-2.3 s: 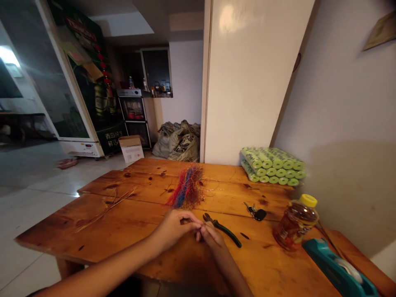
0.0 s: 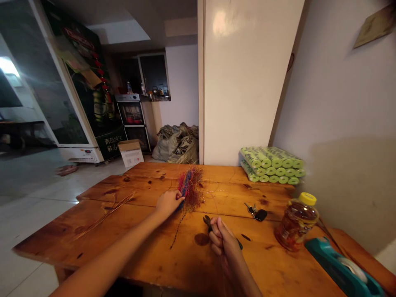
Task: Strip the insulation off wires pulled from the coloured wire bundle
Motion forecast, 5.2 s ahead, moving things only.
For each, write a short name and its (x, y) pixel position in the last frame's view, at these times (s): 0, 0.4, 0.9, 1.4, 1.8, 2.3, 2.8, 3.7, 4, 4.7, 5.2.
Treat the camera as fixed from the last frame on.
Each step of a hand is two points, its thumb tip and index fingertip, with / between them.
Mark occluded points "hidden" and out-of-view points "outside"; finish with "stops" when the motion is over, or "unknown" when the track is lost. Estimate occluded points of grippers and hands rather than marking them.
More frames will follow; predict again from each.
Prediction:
left hand: (183, 197)/(181, 199) (186, 195)/(185, 198) (183, 197)/(182, 204) (177, 203)/(179, 208) (174, 214)/(177, 222) (170, 271)/(176, 283) (177, 275)/(187, 271) (186, 246)/(189, 241) (202, 244)/(204, 245) (180, 232)/(182, 236) (170, 211)/(171, 212)
right hand: (219, 217)/(213, 224) (216, 216)/(210, 223) (220, 216)/(211, 224) (221, 217)/(212, 224) (221, 217)/(215, 225) (213, 225)/(211, 237) (216, 228)/(218, 240) (202, 226)/(201, 232) (199, 230)/(194, 237) (205, 225)/(202, 235) (216, 218)/(212, 226)

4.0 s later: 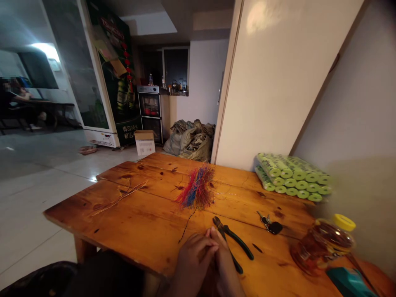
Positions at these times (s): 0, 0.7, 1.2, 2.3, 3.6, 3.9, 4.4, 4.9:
thin red wire strands: hidden hidden (184, 203) hidden (186, 255) (196, 262) (188, 265) (185, 259)
left hand: (216, 245)/(218, 247) (192, 228)/(193, 232) (182, 205)/(183, 206) (194, 269)/(200, 268) (172, 252)/(173, 256) (178, 257)/(178, 263) (184, 264)/(185, 269) (175, 252)/(176, 254)
right hand: (213, 230)/(206, 236) (221, 227)/(215, 236) (232, 222)/(226, 229) (213, 234)/(210, 247) (214, 235)/(211, 244) (221, 234)/(218, 243) (194, 259)/(190, 278) (196, 258)/(196, 281)

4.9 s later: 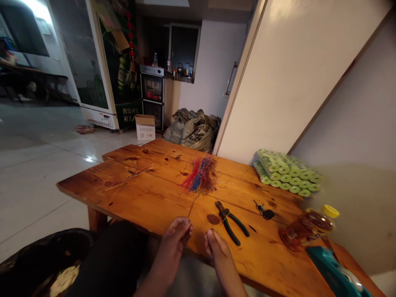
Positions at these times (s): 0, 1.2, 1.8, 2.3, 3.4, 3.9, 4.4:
left hand: (190, 224)/(190, 225) (182, 220)/(180, 215) (180, 221)/(180, 218) (186, 224)/(188, 224) (181, 221)/(181, 221) (180, 218)/(177, 220) (178, 217)/(175, 212)
right hand: (208, 229)/(206, 246) (206, 234)/(205, 251) (204, 235)/(203, 253) (203, 239)/(198, 253) (203, 235)/(197, 254) (202, 236)/(197, 255) (198, 239)/(194, 259)

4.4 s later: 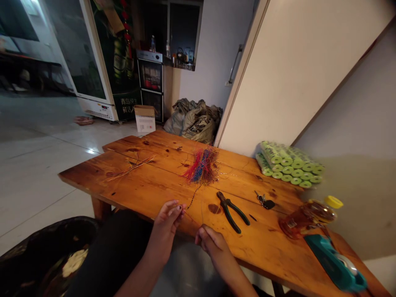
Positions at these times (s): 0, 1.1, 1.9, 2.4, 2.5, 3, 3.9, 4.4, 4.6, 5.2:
thin red wire strands: (194, 219) (199, 232) (198, 230) (191, 226) (191, 224) (195, 228) (204, 195) (198, 198) (187, 188) (177, 184)
left hand: (180, 206)/(177, 202) (200, 228)/(201, 224) (199, 224)/(197, 227) (189, 214)/(187, 221) (188, 213)/(188, 219) (194, 220)/(194, 225) (200, 190)/(201, 189) (194, 191)/(194, 192) (179, 181)/(178, 179) (171, 180)/(170, 178)
right hand: (200, 228)/(196, 246) (195, 235)/(192, 257) (200, 230)/(198, 244) (198, 230)/(196, 245) (198, 231)/(197, 244) (198, 232)/(199, 241) (211, 203)/(208, 210) (204, 205)/(203, 211) (204, 206)/(202, 213) (211, 205)/(199, 211)

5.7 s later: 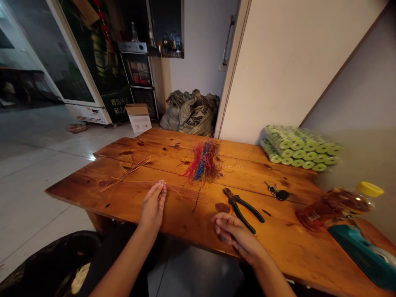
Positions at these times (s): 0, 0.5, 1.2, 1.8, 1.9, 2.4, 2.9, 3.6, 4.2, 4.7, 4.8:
thin red wire strands: (170, 188) (171, 188) (154, 189) (168, 186) (168, 187) (207, 214) (214, 212) (224, 209) (186, 197) (180, 198) (180, 198)
left hand: (162, 186)/(162, 182) (163, 187)/(162, 183) (146, 187)/(144, 185) (165, 182)/(164, 181) (165, 182)/(164, 181) (194, 213)/(206, 210) (210, 263)/(240, 258) (204, 211)/(211, 206) (185, 200)/(184, 194) (180, 199)/(175, 197) (179, 199)/(174, 196)
right hand: (217, 220)/(213, 221) (242, 210)/(243, 217) (285, 204)/(289, 210) (307, 202)/(311, 213) (304, 200)/(308, 210) (277, 218)/(278, 228) (353, 265)/(335, 280) (285, 216)/(283, 229) (291, 207)/(285, 196) (232, 212)/(243, 201) (234, 208)/(241, 200)

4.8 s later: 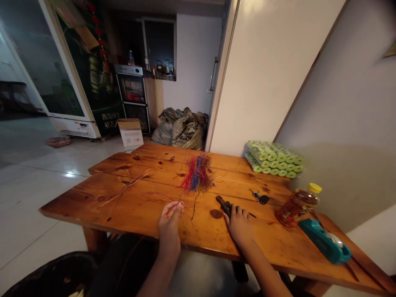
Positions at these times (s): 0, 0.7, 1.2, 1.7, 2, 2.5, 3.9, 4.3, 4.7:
cutting pliers with dark green handles: (226, 208) (231, 220) (205, 230) (201, 229) (202, 230) (202, 229) (209, 221) (213, 220) (231, 211)
thin red wire strands: (182, 204) (177, 202) (186, 205) (185, 206) (185, 206) (186, 206) (195, 211) (187, 208) (174, 205)
right hand: (226, 212)/(231, 205) (232, 220)/(225, 218) (206, 233)/(199, 230) (202, 228)/(199, 236) (203, 227)/(201, 237) (202, 227)/(200, 236) (208, 225)/(206, 219) (214, 217)/(210, 223) (233, 206)/(227, 211)

